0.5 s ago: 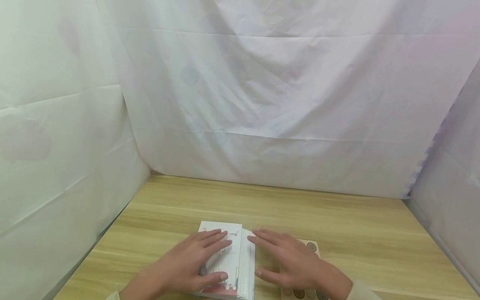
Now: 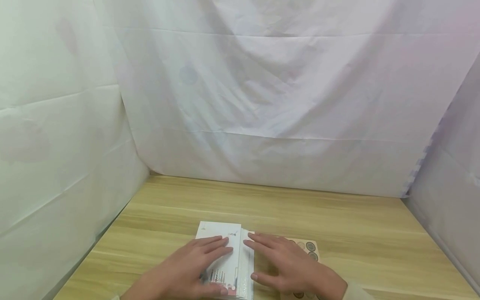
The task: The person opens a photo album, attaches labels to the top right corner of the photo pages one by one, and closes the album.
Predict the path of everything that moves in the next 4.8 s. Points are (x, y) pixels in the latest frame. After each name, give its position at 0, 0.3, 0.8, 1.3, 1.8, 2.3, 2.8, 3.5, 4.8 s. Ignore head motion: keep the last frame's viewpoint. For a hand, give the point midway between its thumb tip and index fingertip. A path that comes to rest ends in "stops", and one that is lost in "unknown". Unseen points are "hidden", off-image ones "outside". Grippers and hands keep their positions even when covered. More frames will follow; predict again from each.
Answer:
white photo album: (223, 261) (223, 261) (223, 261) (223, 261) (221, 262) (219, 262) (209, 259) (200, 260) (199, 260)
left hand: (230, 271) (230, 277) (230, 276) (231, 275) (220, 268) (194, 264) (171, 261) (152, 274) (155, 282)
right hand: (249, 260) (250, 263) (249, 267) (249, 272) stops

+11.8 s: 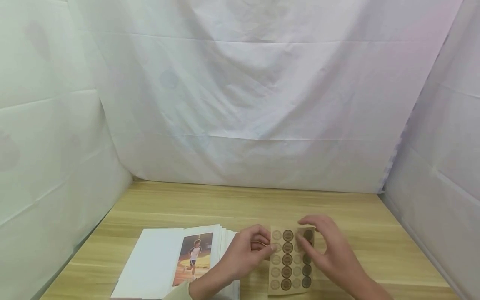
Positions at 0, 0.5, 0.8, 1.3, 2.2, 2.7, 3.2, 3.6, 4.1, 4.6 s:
brown sheet of round stickers: (291, 260) (290, 268) (287, 268) (285, 270) (289, 270) (293, 269) (294, 268) (292, 268) (291, 270) (290, 272)
round tan sticker: (277, 235) (277, 235) (279, 236) (279, 237) (284, 234) (288, 231) (290, 227) (291, 229) (295, 231) (297, 232)
left hand: (276, 248) (281, 249) (283, 248) (285, 248) (282, 250) (281, 251) (279, 252) (276, 253) (273, 254) (273, 265)
right hand: (299, 233) (284, 246) (285, 246) (285, 246) (291, 244) (295, 239) (297, 235) (298, 238) stops

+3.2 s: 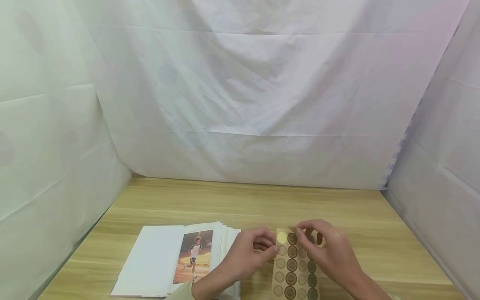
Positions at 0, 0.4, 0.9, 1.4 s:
left hand: (280, 250) (277, 252) (274, 252) (274, 264)

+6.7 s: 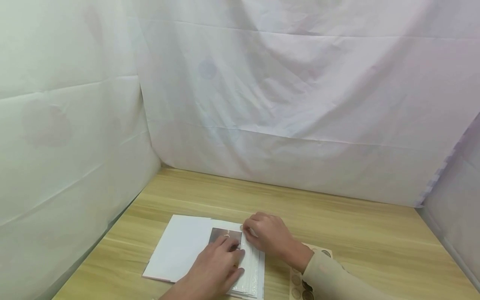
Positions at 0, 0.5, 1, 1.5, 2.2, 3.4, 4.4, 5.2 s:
left hand: (242, 266) (241, 266) (241, 267) (244, 281) (243, 276) (243, 284) (229, 268) (178, 250)
right hand: (246, 231) (244, 234) (244, 234) (258, 231) (253, 249) (250, 250) (246, 254) (247, 255)

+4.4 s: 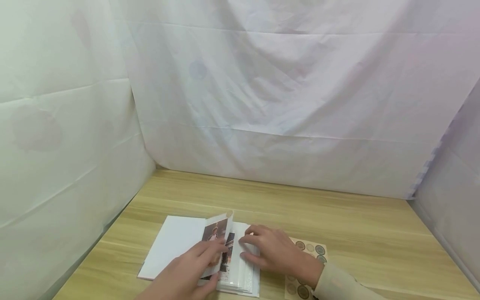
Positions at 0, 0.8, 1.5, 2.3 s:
left hand: (223, 264) (172, 248) (170, 260) (170, 264)

